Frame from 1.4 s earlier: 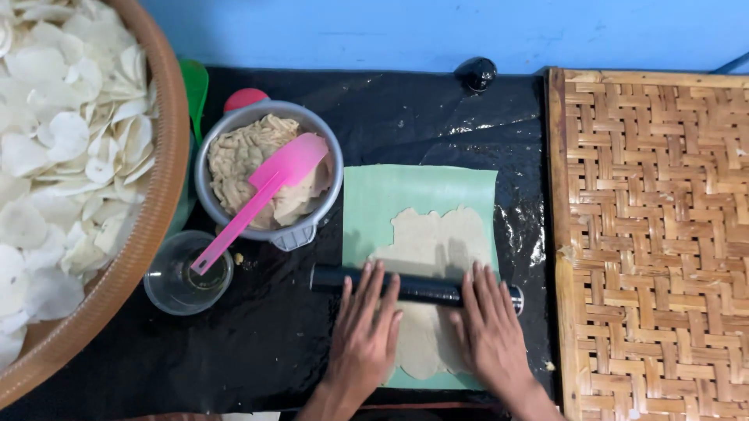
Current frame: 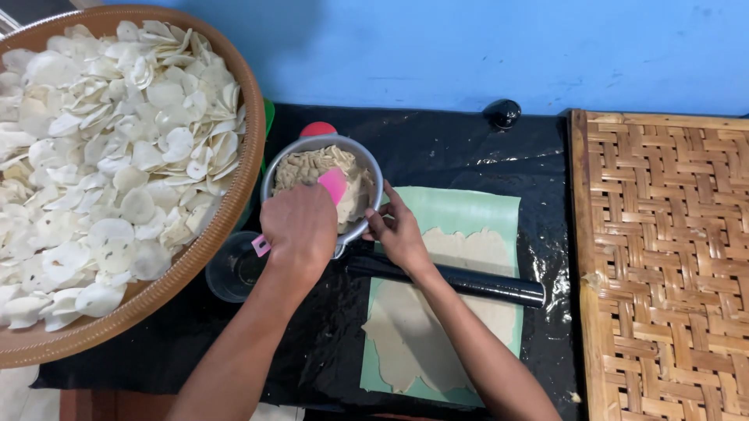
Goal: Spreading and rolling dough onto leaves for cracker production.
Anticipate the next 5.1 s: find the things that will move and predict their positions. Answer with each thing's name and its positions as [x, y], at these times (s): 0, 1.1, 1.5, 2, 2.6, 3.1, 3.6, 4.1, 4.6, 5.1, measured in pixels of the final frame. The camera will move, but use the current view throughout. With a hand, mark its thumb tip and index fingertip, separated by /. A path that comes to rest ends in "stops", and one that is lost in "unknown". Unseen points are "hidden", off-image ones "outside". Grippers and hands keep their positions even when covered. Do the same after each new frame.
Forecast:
pink spatula: [309, 207] [328, 218] [333, 216] [325, 204] [324, 220] [323, 261] [357, 298] [364, 308] [360, 328] [360, 319]
black rolling pin: [447, 278] [447, 278] [447, 278] [447, 278] [447, 278] [446, 285] [451, 237] stops
left hand: [314, 203]/[315, 213] [335, 204]/[326, 219] [335, 204]/[329, 215] [340, 187]/[328, 205] [335, 209]/[325, 215] [319, 255]/[314, 261] [351, 311]/[355, 289] [366, 340]/[375, 294] [364, 345]/[370, 306] [359, 331]/[360, 303]
right hand: [368, 213]/[384, 183] [369, 213]/[385, 180] [370, 212]/[384, 179] [372, 213]/[385, 178] [372, 213]/[387, 179] [427, 297]/[439, 242] [457, 195]/[471, 174] [457, 185]/[468, 170] stops

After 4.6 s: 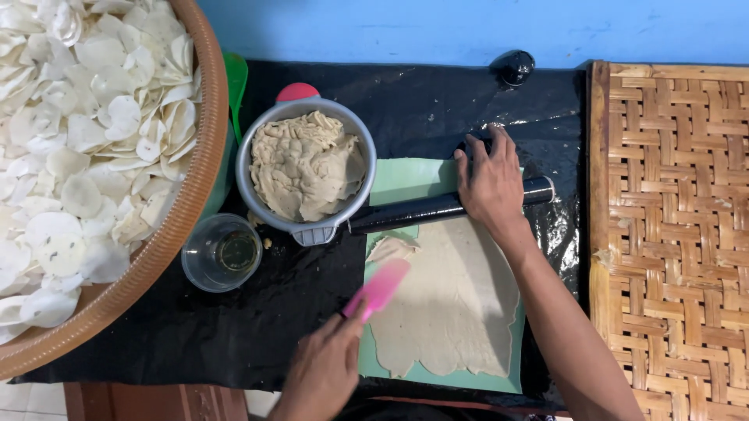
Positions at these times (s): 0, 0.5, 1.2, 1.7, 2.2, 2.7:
pink spatula: [353, 310] [353, 298] [381, 308] [372, 292] [304, 194] [307, 192]
left hand: [358, 331]/[364, 289] [353, 315]/[352, 283] [386, 339]/[388, 289] [380, 319]/[382, 270] [336, 211]/[322, 185] [400, 238]/[400, 208]
right hand: [460, 152]/[471, 137] [459, 152]/[470, 136] [459, 152]/[470, 136] [460, 153]/[470, 138] [441, 226]/[452, 191] [461, 222]/[470, 181]

